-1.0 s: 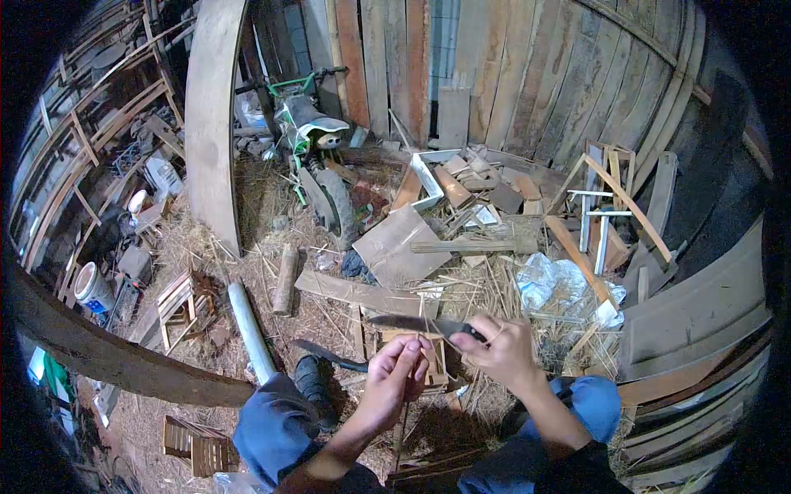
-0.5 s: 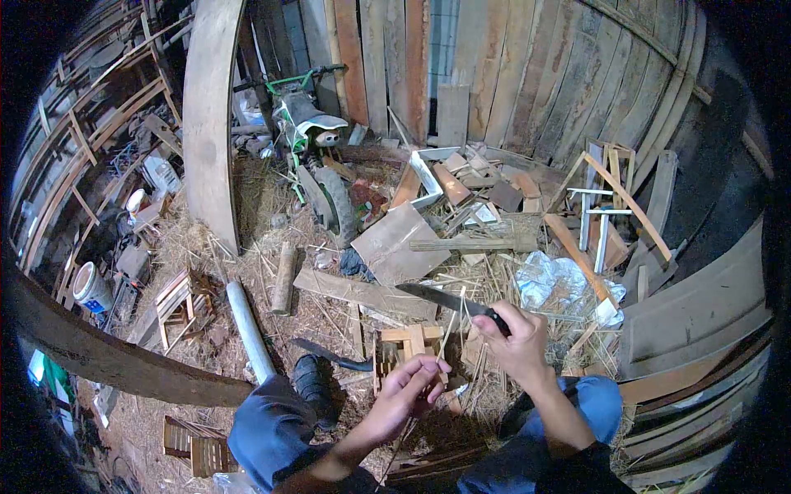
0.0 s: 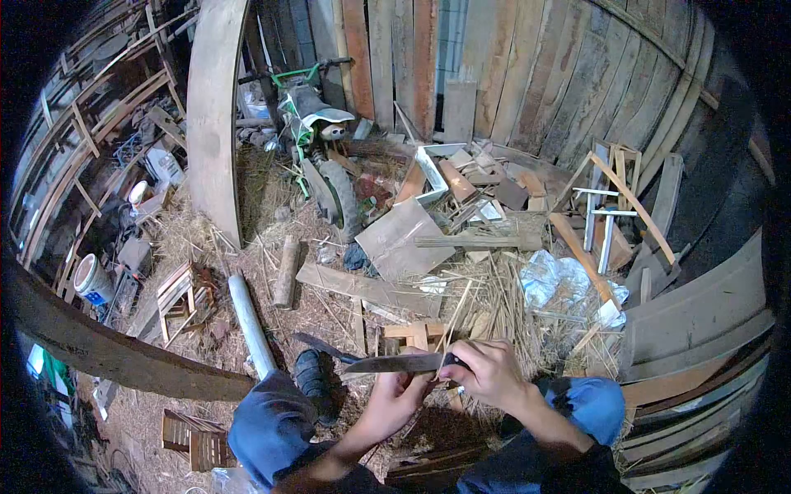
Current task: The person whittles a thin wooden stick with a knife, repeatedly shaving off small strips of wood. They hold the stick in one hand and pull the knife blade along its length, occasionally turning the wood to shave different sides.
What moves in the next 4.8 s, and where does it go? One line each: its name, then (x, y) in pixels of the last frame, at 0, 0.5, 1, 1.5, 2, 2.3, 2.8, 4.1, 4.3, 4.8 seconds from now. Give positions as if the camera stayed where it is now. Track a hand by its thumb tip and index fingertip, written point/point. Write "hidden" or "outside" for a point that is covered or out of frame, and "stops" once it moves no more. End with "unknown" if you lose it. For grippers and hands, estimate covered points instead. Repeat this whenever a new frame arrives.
knife with black handle: (410, 363) (414, 359) (472, 301) (414, 365) (414, 372) (530, 255) (423, 342) (452, 315) (414, 353) (410, 375)
thin wooden stick: (433, 368) (431, 365) (413, 361) (433, 367) (430, 368) (423, 372) (410, 368) (413, 373) (416, 372) (425, 388)
left hand: (430, 365)/(433, 359) (432, 365)/(434, 367) (413, 349)/(425, 353) (431, 362)/(437, 365) (428, 370)/(434, 371) (420, 378)/(428, 387) (407, 355)/(416, 367) (413, 359)/(423, 366) (415, 356)/(424, 363) (430, 368)/(436, 374)
right hand: (435, 372)/(458, 356) (448, 359)/(467, 341) (492, 321)/(503, 311) (444, 373)/(461, 354) (447, 373)/(468, 351) (548, 278)/(556, 283) (450, 353)/(469, 339) (478, 327)/(495, 321) (441, 363)/(457, 348) (447, 376)/(467, 362)

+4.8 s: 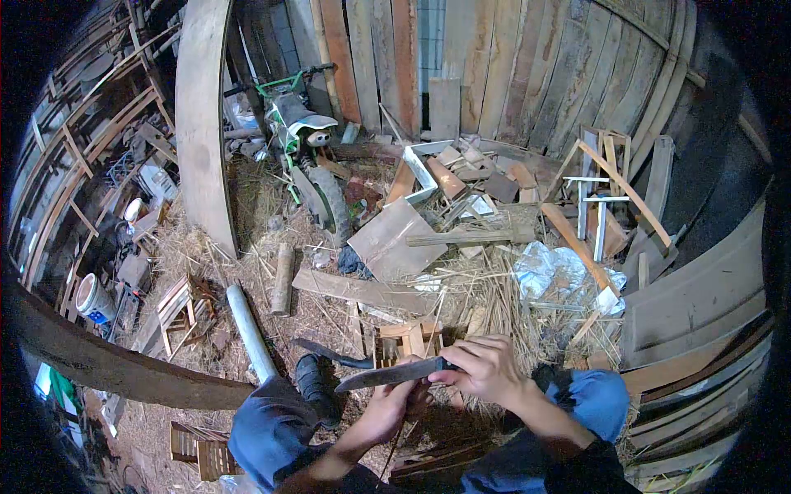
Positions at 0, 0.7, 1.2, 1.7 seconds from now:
knife with black handle: (395, 373) (399, 352) (390, 361) (506, 253)
thin wooden stick: (412, 385) (400, 371) (412, 374) (388, 372)
left hand: (416, 365)/(422, 371) (405, 351)/(409, 349) (412, 355)/(421, 361) (392, 359)/(400, 367)
right hand: (433, 373)/(452, 357) (432, 358)/(449, 342) (423, 367)/(441, 348) (516, 281)/(529, 285)

